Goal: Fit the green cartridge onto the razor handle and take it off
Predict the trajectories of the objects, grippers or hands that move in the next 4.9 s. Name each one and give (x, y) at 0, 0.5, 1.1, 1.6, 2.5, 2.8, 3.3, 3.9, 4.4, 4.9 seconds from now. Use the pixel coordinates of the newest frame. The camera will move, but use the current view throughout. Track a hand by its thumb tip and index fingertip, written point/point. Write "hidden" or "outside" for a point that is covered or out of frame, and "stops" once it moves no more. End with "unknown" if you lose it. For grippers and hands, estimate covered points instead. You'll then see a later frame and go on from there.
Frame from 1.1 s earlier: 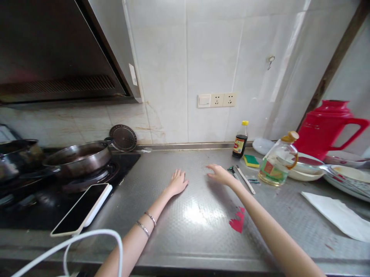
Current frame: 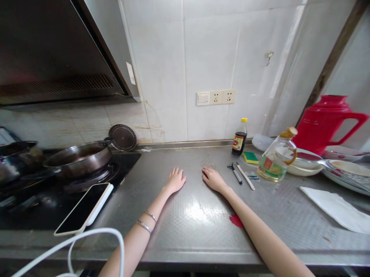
black and silver razor handle: (237, 175) (237, 175) (237, 175) (231, 168) (189, 172) (179, 178) (181, 178) (181, 181) (181, 178) (181, 178)
green razor cartridge: (230, 165) (230, 165) (231, 165) (224, 158) (186, 157) (178, 167) (181, 169) hidden hidden hidden
white toothbrush: (246, 177) (246, 177) (246, 177) (246, 177) (246, 177) (246, 177) (246, 177) (246, 177) (245, 175) (223, 165)
left hand: (185, 177)/(183, 172) (185, 177)/(183, 171) (185, 177)/(182, 171) (186, 172)/(188, 171) (189, 169)/(187, 176) (179, 175)/(178, 177) (183, 177)/(179, 179) (183, 170)/(181, 176) (185, 172)/(182, 178) (198, 170)/(197, 177)
right hand: (203, 176)/(201, 171) (224, 163)/(220, 158) (237, 175)/(238, 174) (231, 169)/(232, 170) (208, 170)/(207, 168) (228, 168)/(225, 168) (244, 173)/(243, 175) (247, 181)/(253, 183) (248, 181)/(251, 185) (225, 175)/(228, 180)

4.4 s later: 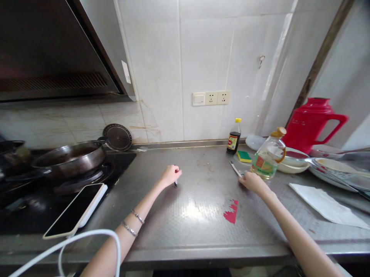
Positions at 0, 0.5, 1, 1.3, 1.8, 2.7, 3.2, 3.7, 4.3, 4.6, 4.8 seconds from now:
white toothbrush: (238, 172) (217, 162) (198, 165) (193, 166) (185, 178) (185, 174) (185, 179) stops
clear case of spare cartridges: (247, 174) (247, 174) (247, 174) (247, 174) (247, 174) (247, 174) (247, 174) (245, 174) (220, 176) (209, 183) (206, 182)
left hand: (181, 171)/(178, 177) (194, 169)/(192, 176) (197, 165)/(198, 172) (196, 169)/(193, 177) (187, 175)/(185, 176) (192, 177)/(189, 181) (194, 188)/(193, 193) (193, 187)/(191, 192) (208, 190)/(205, 175) (208, 193)/(207, 179) (204, 189)/(203, 176)
right hand: (241, 179)/(244, 182) (219, 174)/(223, 178) (201, 180)/(205, 183) (198, 183)/(201, 186) (203, 182)/(203, 184) (244, 173)/(239, 169) (255, 179)/(243, 175) (247, 177)/(247, 177) (225, 181)/(218, 163) (215, 189)/(205, 169) (213, 189)/(204, 167)

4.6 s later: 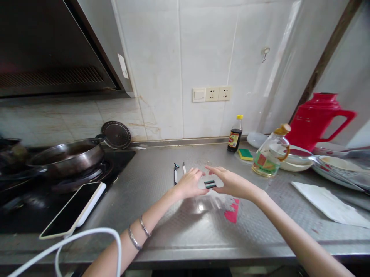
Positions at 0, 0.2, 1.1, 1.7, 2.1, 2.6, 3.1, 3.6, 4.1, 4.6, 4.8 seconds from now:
black and silver razor handle: (175, 175) (175, 175) (175, 175) (175, 175) (175, 175) (175, 175) (175, 175) (174, 170) (175, 170) (183, 158) (188, 159)
green razor cartridge: (177, 167) (177, 167) (177, 167) (177, 167) (177, 167) (177, 167) (177, 167) (177, 165) (178, 165) (186, 152) (191, 153)
clear case of spare cartridges: (209, 182) (206, 181) (192, 172) stops
left hand: (209, 192)/(207, 177) (204, 188)/(203, 175) (192, 179)/(192, 172) (184, 166)/(186, 161) (163, 168)/(164, 168) (164, 170)/(163, 174) (163, 170)/(163, 173) (180, 177)/(173, 181) (177, 178)/(173, 181) (186, 168)/(182, 176) (189, 171)/(186, 178)
right hand: (215, 188)/(205, 168) (213, 188)/(204, 166) (213, 186)/(205, 168) (214, 176)/(208, 168) (217, 166)/(219, 169) (217, 168)/(219, 172) (217, 168)/(219, 173) (217, 168)/(220, 173) (217, 168)/(219, 173) (195, 164)/(192, 161) (190, 166)/(184, 163)

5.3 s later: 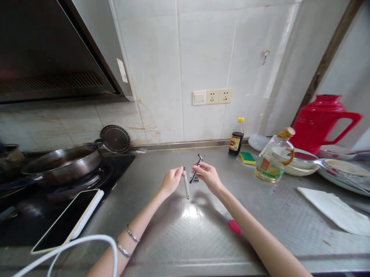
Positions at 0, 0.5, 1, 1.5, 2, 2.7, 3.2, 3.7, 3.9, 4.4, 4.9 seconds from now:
black and silver razor handle: (195, 171) (195, 176) (195, 180) (197, 181) (196, 181) (199, 178) (198, 174) (195, 171) (194, 171) (182, 161) (182, 162)
green razor cartridge: (201, 157) (193, 160) (192, 165) (192, 167) (191, 167) (172, 171) (174, 176) stops
left hand: (183, 168)/(184, 178) (180, 158)/(190, 160) (185, 159)/(197, 162) (188, 161)/(199, 163) (189, 161)/(200, 164) (172, 163)/(178, 165) (175, 162)/(179, 164) (192, 177)/(195, 171) (197, 179)/(199, 174) (186, 166)/(186, 167) (185, 166)/(185, 167)
right hand: (195, 167)/(193, 166) (191, 170)/(193, 172) (193, 169)/(192, 176) (194, 169)/(193, 179) (194, 170)/(193, 180) (198, 166)/(195, 175) (198, 167)/(194, 169) (195, 167)/(194, 166) (194, 168)/(194, 167) (189, 181)/(188, 176) (186, 186)/(186, 180)

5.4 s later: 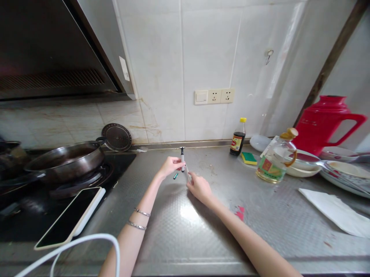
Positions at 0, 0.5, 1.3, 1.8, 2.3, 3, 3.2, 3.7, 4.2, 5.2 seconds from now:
black and silver razor handle: (183, 159) (185, 161) (187, 171) stops
white toothbrush: (187, 174) (206, 153) (204, 157) (203, 160) (204, 161) (201, 161) (204, 160) (202, 160) stops
left hand: (186, 164)/(186, 165) (188, 166)/(187, 167) (189, 175)/(190, 172) (190, 176)/(191, 173) (190, 175)/(191, 173) (190, 174)/(191, 171) stops
right hand: (190, 182)/(189, 174) (211, 162)/(208, 157) (215, 162)/(209, 156) (214, 163)/(208, 159) (214, 163)/(209, 160) (212, 164)/(206, 160) (214, 164)/(209, 160) (212, 164)/(207, 160) stops

